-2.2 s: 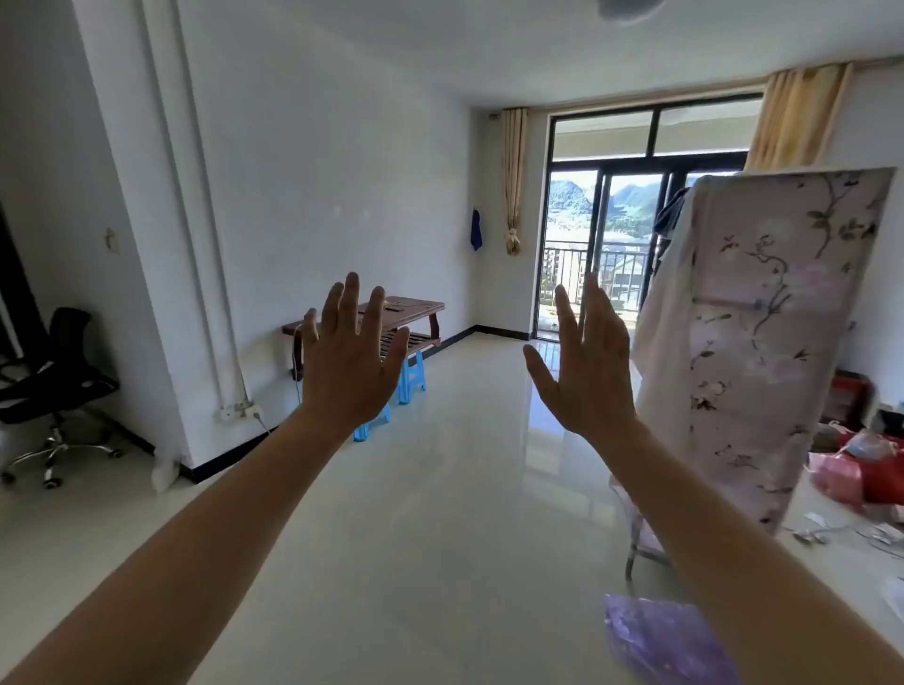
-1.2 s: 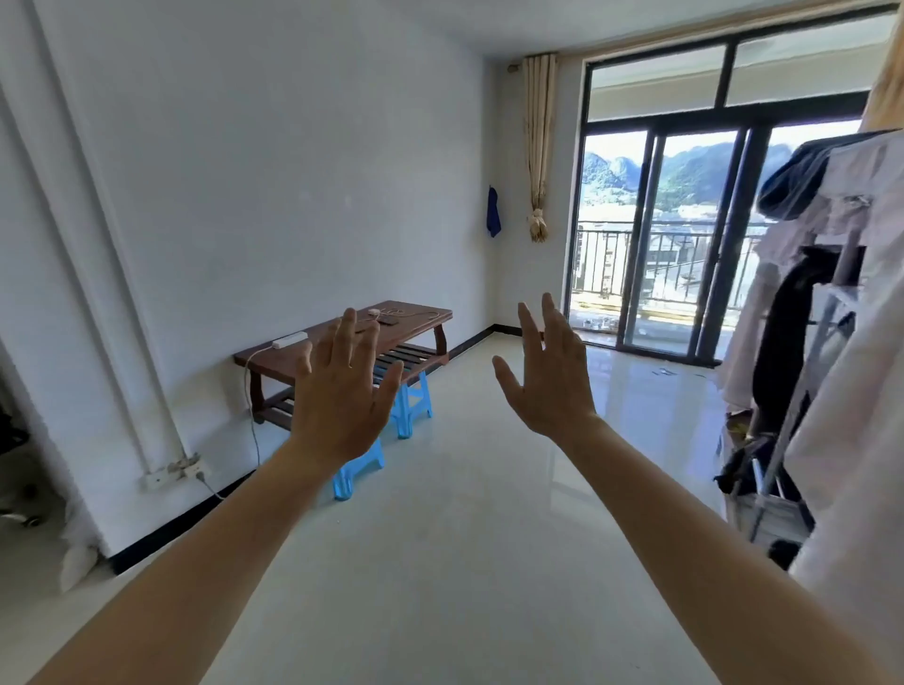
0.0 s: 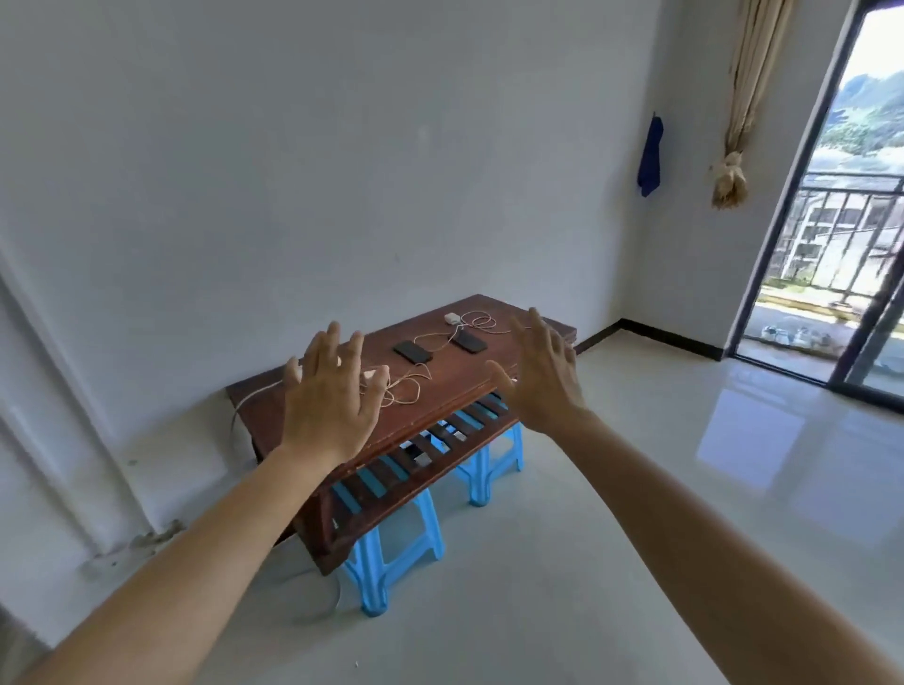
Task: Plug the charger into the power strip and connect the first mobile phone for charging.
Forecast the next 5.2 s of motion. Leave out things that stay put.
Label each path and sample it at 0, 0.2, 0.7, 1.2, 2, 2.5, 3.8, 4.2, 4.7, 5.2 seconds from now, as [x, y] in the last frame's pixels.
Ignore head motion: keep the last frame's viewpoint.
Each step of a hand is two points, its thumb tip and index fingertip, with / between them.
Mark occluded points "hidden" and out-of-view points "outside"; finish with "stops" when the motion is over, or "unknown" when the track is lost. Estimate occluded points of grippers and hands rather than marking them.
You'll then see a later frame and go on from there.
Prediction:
white charger with cable: [369, 376] [369, 376] [369, 376] [369, 376] [362, 379] [328, 344] [314, 353] stops
left hand: [384, 365]/[359, 339] [364, 324]/[344, 306] [370, 325]/[354, 325] [355, 364]/[340, 365] [325, 398]/[323, 403] [304, 380]/[286, 376] [305, 389]/[288, 382] [303, 387]/[288, 380] [314, 387]/[298, 379] [353, 396]/[356, 391]
right hand: [488, 365]/[512, 318] [446, 334]/[460, 298] [429, 321]/[438, 303] [384, 344]/[385, 337] [356, 382]/[361, 377] [328, 345]/[328, 340] [313, 357]/[304, 355] [311, 361]/[305, 361] [349, 348]/[340, 337] [397, 371]/[396, 374]

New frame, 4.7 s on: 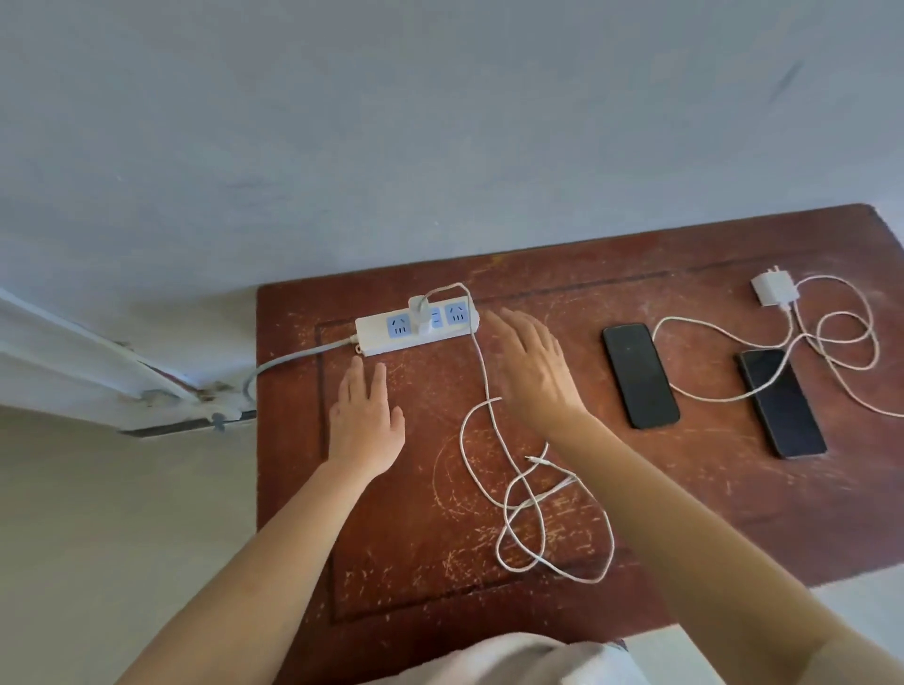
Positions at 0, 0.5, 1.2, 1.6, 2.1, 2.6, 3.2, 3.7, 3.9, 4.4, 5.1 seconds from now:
black smartphone: [640, 374] [640, 374] [654, 373] [665, 389] [628, 388] [577, 374] [584, 410] [588, 412] [604, 413] [633, 415] [710, 460]
left hand: [398, 405]/[377, 362] [465, 475]/[479, 445] [511, 436]/[538, 406] [523, 412]/[537, 404] [629, 360]/[601, 367] [518, 295]/[588, 326] [538, 341]/[594, 336] [526, 333]/[593, 332] [537, 326]/[609, 334] [557, 314]/[627, 329] [547, 313]/[626, 322]
right hand: [505, 360]/[495, 315] [585, 464]/[577, 454] [623, 417]/[657, 420] [641, 408]/[661, 434] [650, 465]/[683, 468] [736, 461]/[688, 482] [711, 518]/[666, 535] [708, 518]/[663, 512] [724, 524]/[674, 518] [704, 508]/[670, 514] [728, 481]/[677, 482]

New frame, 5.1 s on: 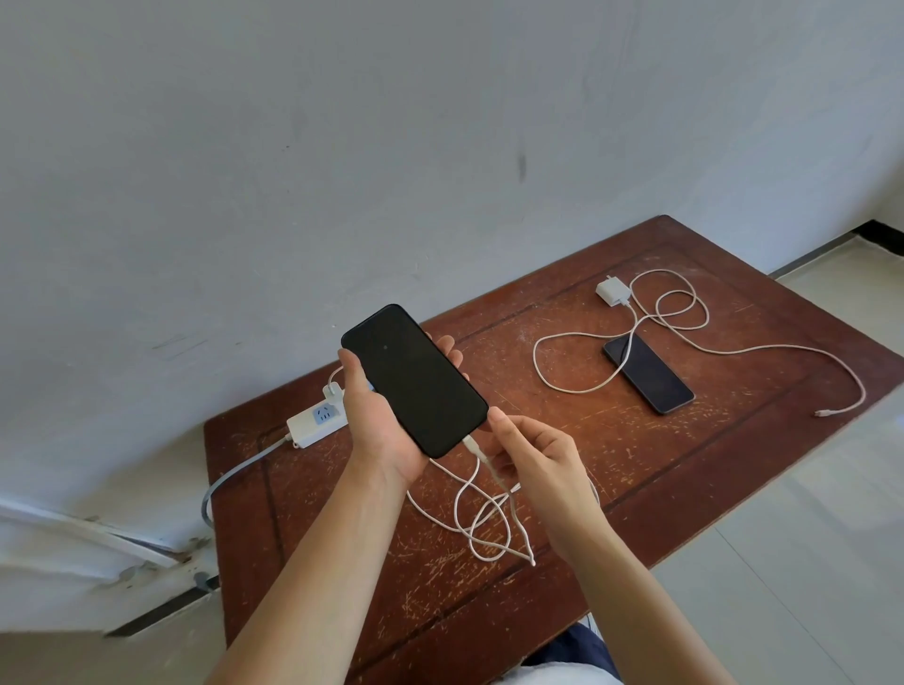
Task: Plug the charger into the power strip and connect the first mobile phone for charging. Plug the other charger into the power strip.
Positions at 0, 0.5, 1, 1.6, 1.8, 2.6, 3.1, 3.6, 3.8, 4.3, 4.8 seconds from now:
black smartphone: [414, 380] [417, 379] [417, 379] [417, 381] [418, 378] [365, 502] [360, 486] stops
left hand: [357, 344]/[429, 337] [353, 349]/[425, 338] [371, 340]/[421, 335] [377, 346]/[422, 339] [373, 347]/[416, 349] [337, 503]/[344, 496] [329, 477]/[344, 483] [346, 485]/[340, 476] [396, 475]/[386, 452] [609, 438]/[582, 404] [624, 385]/[594, 361]
right hand: [494, 407]/[471, 423] [489, 406]/[473, 425] [488, 408]/[472, 426] [486, 409]/[471, 430] [483, 413]/[469, 435] [406, 533]/[407, 523] [399, 521]/[401, 509] [414, 495]/[419, 477] [486, 485]/[501, 456] [725, 479]/[753, 443] [724, 389]/[734, 364]

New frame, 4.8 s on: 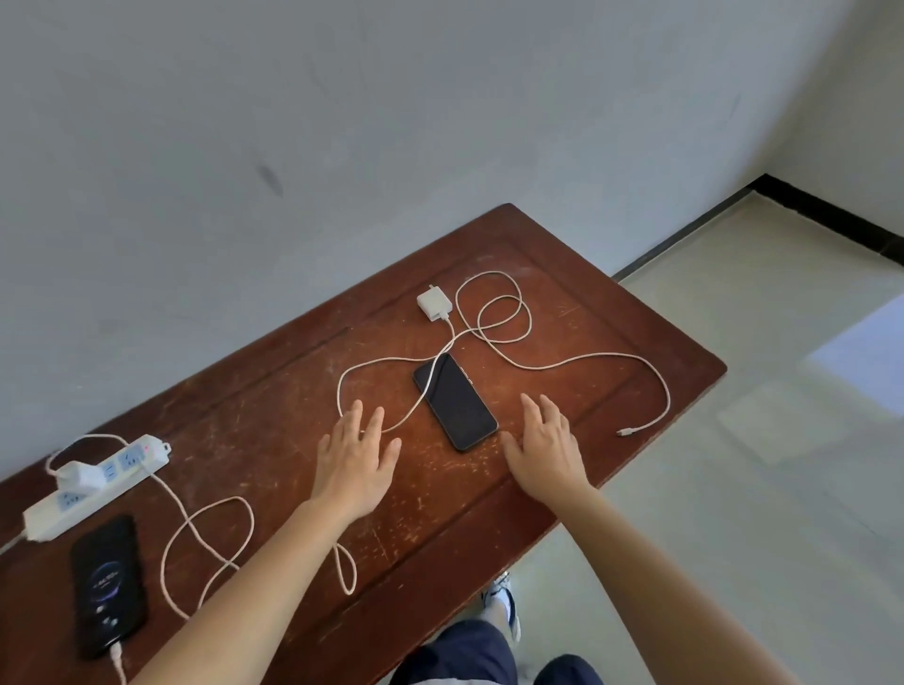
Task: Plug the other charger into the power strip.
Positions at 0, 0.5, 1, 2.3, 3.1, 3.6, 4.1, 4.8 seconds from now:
white charger with cable: [434, 302] [434, 302] [449, 298] [218, 455] [202, 453] [135, 457] [117, 456] [112, 461]
left hand: [397, 436]/[377, 405] [395, 380]/[382, 360] [378, 391]/[378, 376] [142, 606]/[112, 624] [147, 513]/[166, 467] [131, 529]/[126, 505] [116, 525]/[93, 493] [105, 535]/[96, 496]
right hand: [506, 428]/[527, 393] [423, 320]/[448, 287] [436, 314]/[459, 290] [202, 491]/[242, 433] [191, 478]/[219, 433] [143, 467]/[143, 433] [126, 459]/[108, 440] [122, 467]/[104, 448]

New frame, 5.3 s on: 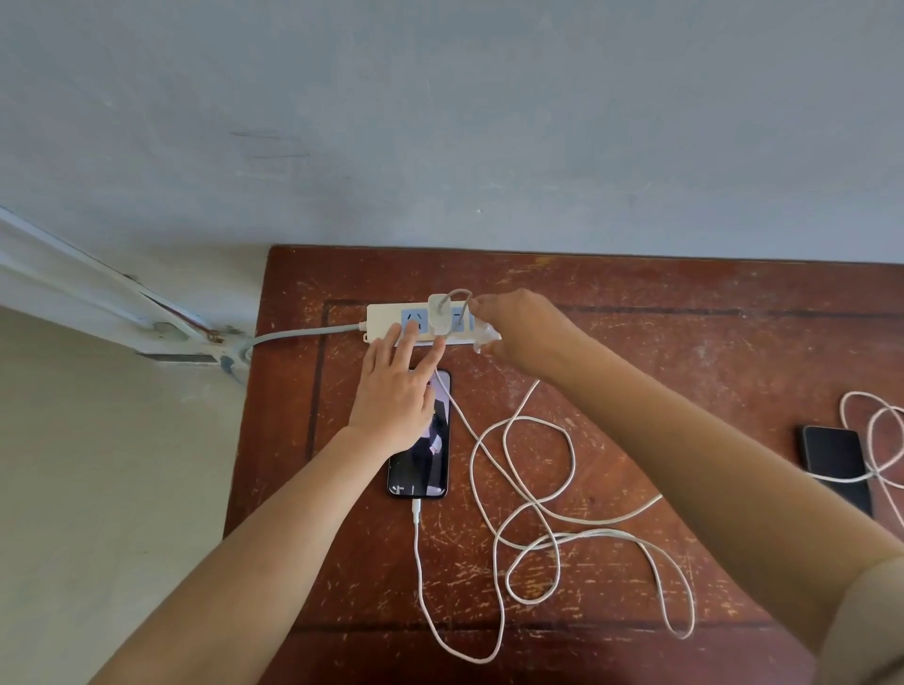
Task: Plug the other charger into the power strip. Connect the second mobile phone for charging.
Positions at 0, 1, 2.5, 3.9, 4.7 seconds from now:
black smartphone with light rim: [835, 465] [835, 465] [886, 559] [829, 478] [846, 436]
left hand: [430, 384]/[438, 334] [675, 501]/[677, 442] [865, 475]/[803, 471] outside/[885, 473] outside
right hand: [484, 348]/[473, 312] [818, 588]/[885, 560] outside outside outside

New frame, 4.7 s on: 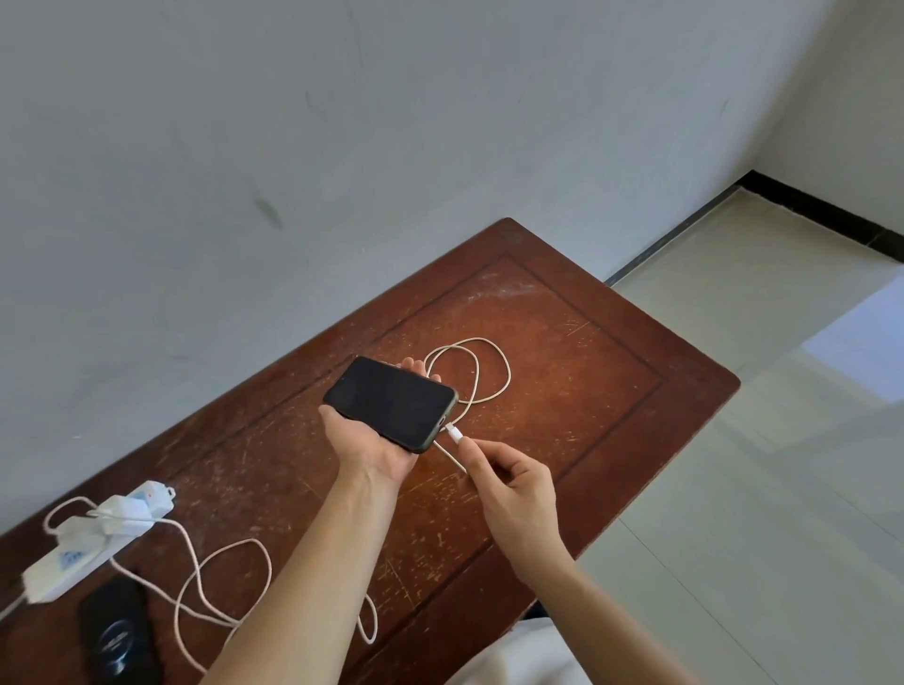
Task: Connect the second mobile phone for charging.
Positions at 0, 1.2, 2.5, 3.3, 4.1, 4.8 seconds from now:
black smartphone with light rim: [390, 404] [396, 390] [426, 402] [438, 415] [448, 461] [456, 437]
left hand: [341, 384]/[391, 365] [333, 362]/[405, 349] [364, 375]/[418, 366] [383, 389]/[424, 378] [416, 452]/[431, 451] [425, 422]/[422, 435]
right hand: [465, 444]/[454, 442] [465, 429]/[453, 440] [495, 434]/[478, 433] [510, 438]/[490, 432] [562, 433]/[560, 434] [560, 423]/[559, 421]

